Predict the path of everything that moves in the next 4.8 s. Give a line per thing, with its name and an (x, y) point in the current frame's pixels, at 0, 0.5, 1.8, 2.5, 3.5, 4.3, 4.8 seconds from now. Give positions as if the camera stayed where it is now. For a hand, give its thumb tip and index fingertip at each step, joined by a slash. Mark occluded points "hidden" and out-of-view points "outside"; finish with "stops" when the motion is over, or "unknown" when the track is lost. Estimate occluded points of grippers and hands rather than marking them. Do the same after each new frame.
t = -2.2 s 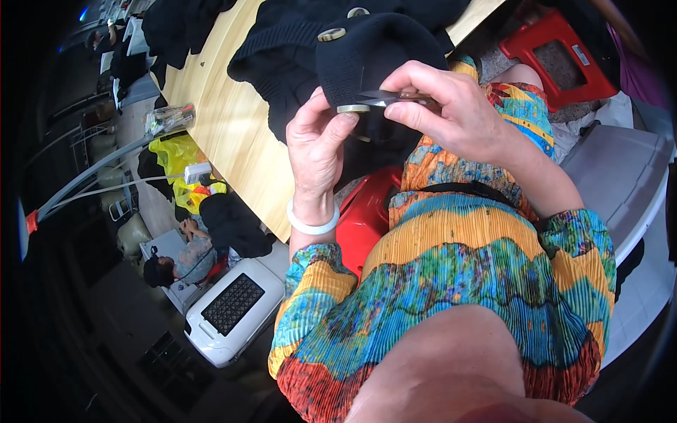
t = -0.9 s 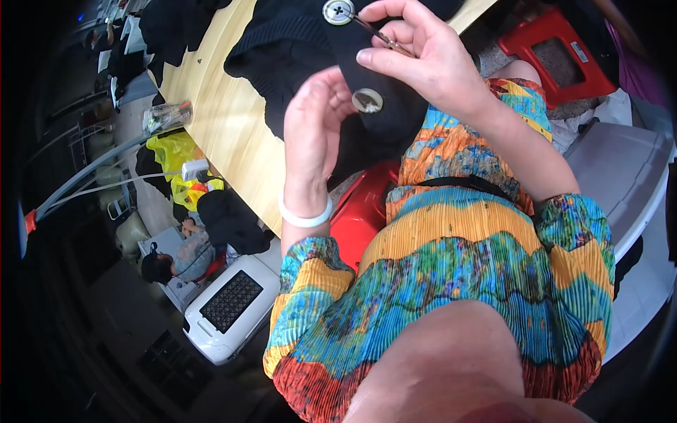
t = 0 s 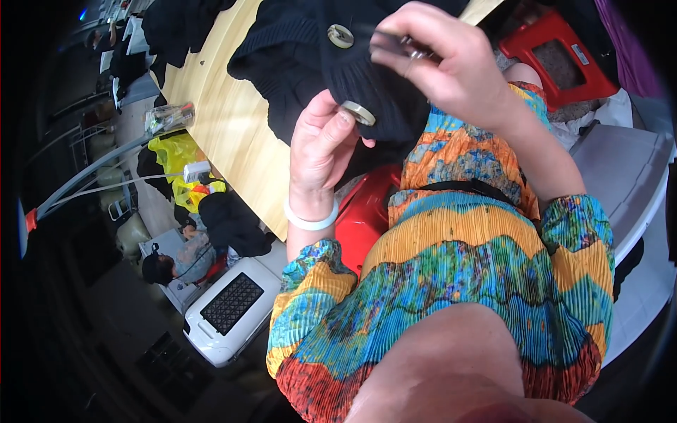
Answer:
black buttoned cardigan: (338, 63) (336, 58) (341, 56) (340, 65) (372, 62) outside hidden
metal thread snips: (400, 44) (409, 112) (418, 89) (427, 60) hidden (571, 35) (520, 38)
left hand: (341, 111)/(353, 84) (332, 109)/(333, 81) (333, 111)/(334, 83) (351, 85)/(357, 76) (261, 69)/(245, 59) unknown
right hand: (386, 64)/(387, 45) (411, 131)/(412, 114) (403, 96)/(405, 84) (404, 72)/(399, 55) (643, 175)/(656, 153) (553, 48)/(533, 39) (511, 42)/(498, 41)

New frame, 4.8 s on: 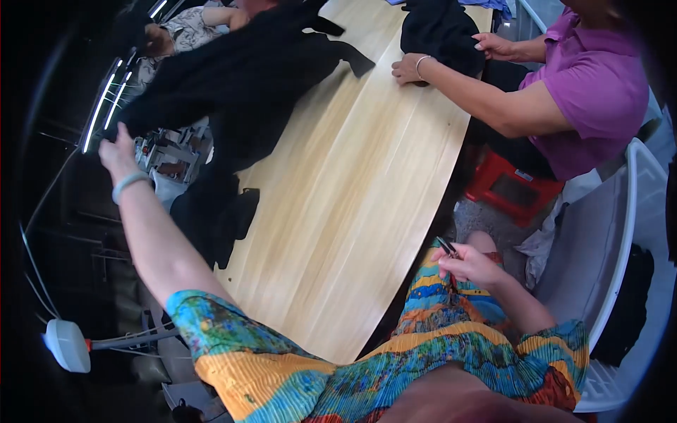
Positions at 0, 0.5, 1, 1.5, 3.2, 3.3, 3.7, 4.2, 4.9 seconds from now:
black buttoned cardigan: (243, 79) (284, 92) stops
black buttoned cardigan: hidden hidden (605, 309) (605, 309) (627, 315) (608, 319) (566, 349) (536, 304) (513, 343)
metal thread snips: (450, 251) (476, 266) (637, 331) (606, 338) (637, 300) (637, 308) (471, 390) hidden hidden
left hand: (102, 134)/(104, 133) (271, 145)/(257, 152) (568, 247)/(587, 233) (608, 291)/(613, 285) (610, 284)/(621, 276) (613, 280)/(617, 283) (571, 319)/(563, 324) (559, 320)/(560, 323) (315, 338)/(331, 305)
right hand: (442, 262)/(434, 261) (457, 277)/(452, 276) (637, 324)/(632, 317) (604, 334)/(601, 335) (624, 297)/(624, 293) (623, 308)/(624, 299) (443, 421)/(446, 401) (573, 368)/(581, 349) (612, 336)/(620, 320)

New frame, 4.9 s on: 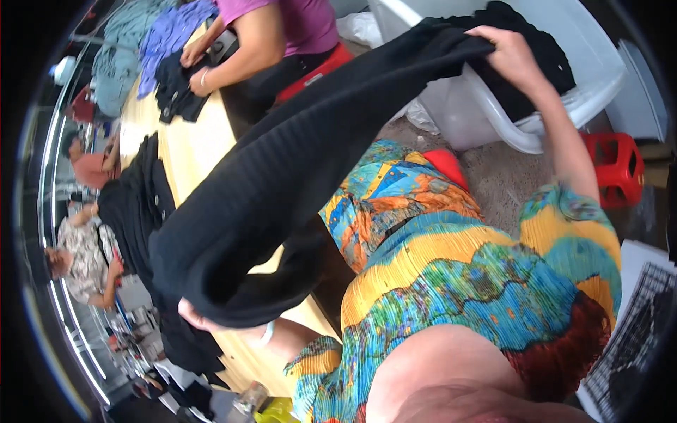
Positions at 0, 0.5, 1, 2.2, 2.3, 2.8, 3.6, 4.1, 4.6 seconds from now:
black buttoned cardigan: (286, 169) (369, 230) (367, 212) (337, 219) (333, 222) (328, 226) (337, 219) (343, 219) (350, 219)
metal thread snips: hidden (300, 225) (287, 212) (321, 185) (325, 187) (308, 202) (316, 195) (311, 206) (315, 223)
left hand: (192, 307)/(188, 281) (321, 228)/(301, 204) (309, 232)/(286, 217) (284, 249)/(287, 238) (293, 243)/(292, 233) (307, 247)/(287, 230) (303, 233)/(295, 231) (300, 237)/(301, 236) (301, 232)/(302, 232)
right hand: (474, 48)/(458, 32) (314, 257)/(300, 238) (300, 232)/(276, 222) (315, 203)/(331, 198) (318, 206)/(335, 198) (304, 218)/(281, 207) (308, 217)/(302, 212) (313, 202)/(318, 202) (319, 217)/(323, 226)

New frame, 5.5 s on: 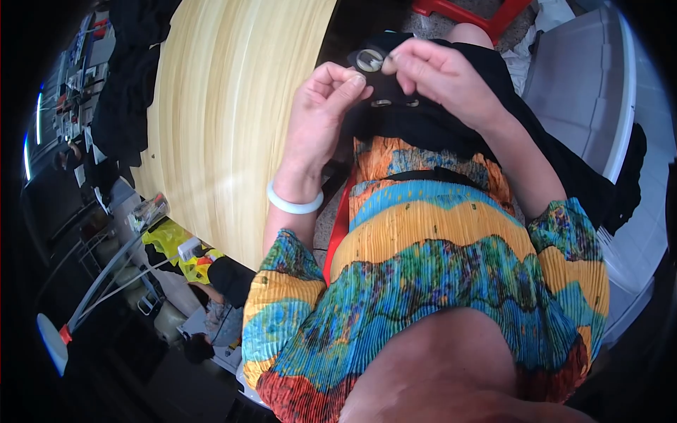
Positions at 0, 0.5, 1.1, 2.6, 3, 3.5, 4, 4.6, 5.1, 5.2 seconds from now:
black buttoned cardigan: (439, 122) (440, 101) (422, 101) (424, 113) (466, 78) (435, 98) (440, 107) (431, 103) (448, 123) (448, 126)
metal thread snips: (389, 59) (432, 16) (411, 22) (433, 50) (403, 88) (464, 50) (435, 36) (430, 29) (415, 73) (408, 74)
left hand: (358, 77)/(356, 78) (342, 53)/(350, 49) (348, 93)/(350, 59) (332, 77)/(352, 62) (345, 65)/(362, 54) (345, 78)/(355, 60) (367, 74)/(380, 63) (360, 108)/(360, 74) (351, 88)/(369, 79) (353, 88)/(369, 84)
right hand: (399, 64)/(388, 63) (403, 32)/(399, 16) (388, 39)/(384, 14) (399, 64)/(396, 42) (388, 93)/(388, 72) (440, 67)/(437, 58) (408, 55)/(414, 56) (402, 47)/(402, 36) (393, 90)/(385, 75) (389, 92)/(383, 81)

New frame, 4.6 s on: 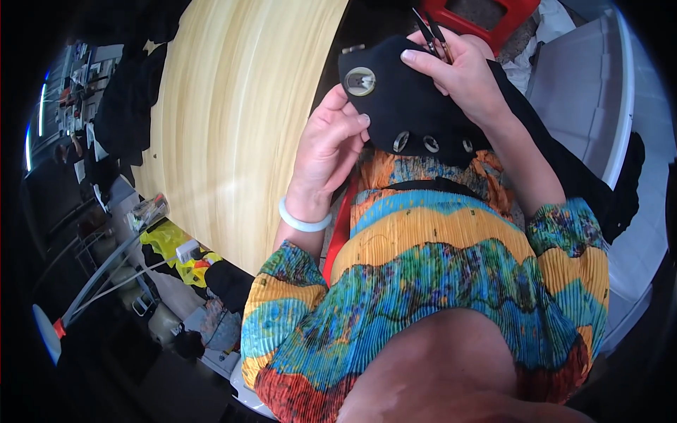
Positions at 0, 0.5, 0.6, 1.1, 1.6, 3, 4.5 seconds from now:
black buttoned cardigan: (434, 111) (450, 131) (450, 133) (442, 115) (455, 82) (455, 88) (479, 88)
metal thread snips: (435, 39) (419, 81) (413, 82) (457, 62) (427, 115) (412, 122) (399, 97)
left hand: (366, 114)/(366, 81) (357, 94)/(375, 86) (359, 94)/(374, 91) (365, 116)/(376, 90) (369, 118)/(374, 88) (357, 128)/(364, 87) (366, 97)/(380, 83)
right hand: (408, 56)/(408, 45) (398, 97)/(390, 83) (394, 99)/(388, 89) (427, 70)/(425, 60) (422, 129)/(423, 116) (403, 135)/(415, 116) (410, 93)/(402, 82)

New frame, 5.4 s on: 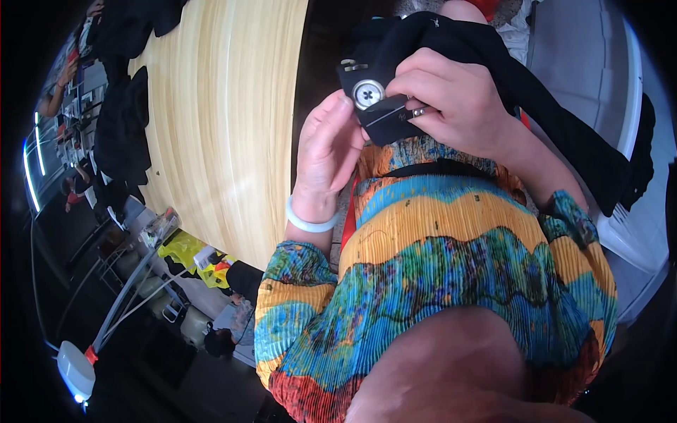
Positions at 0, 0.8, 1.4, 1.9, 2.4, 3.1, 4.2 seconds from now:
black buttoned cardigan: (455, 53) (430, 48) (449, 60) (449, 58) (453, 48) (460, 48) (483, 74)
metal thread snips: (407, 111) (427, 87) (417, 107) (408, 102) (411, 83) (410, 85) (411, 42)
left hand: (347, 99)/(367, 87) (343, 106)/(351, 69) (333, 109)/(352, 72) (326, 103)/(352, 73) (329, 97)/(347, 64) (330, 99)/(347, 64) (331, 88)/(367, 63)
right hand: (406, 105)/(401, 90) (421, 113)/(419, 80) (406, 124)/(409, 105) (398, 116)/(402, 98) (401, 101)/(407, 80) (401, 100)/(408, 78) (385, 52)/(385, 33)

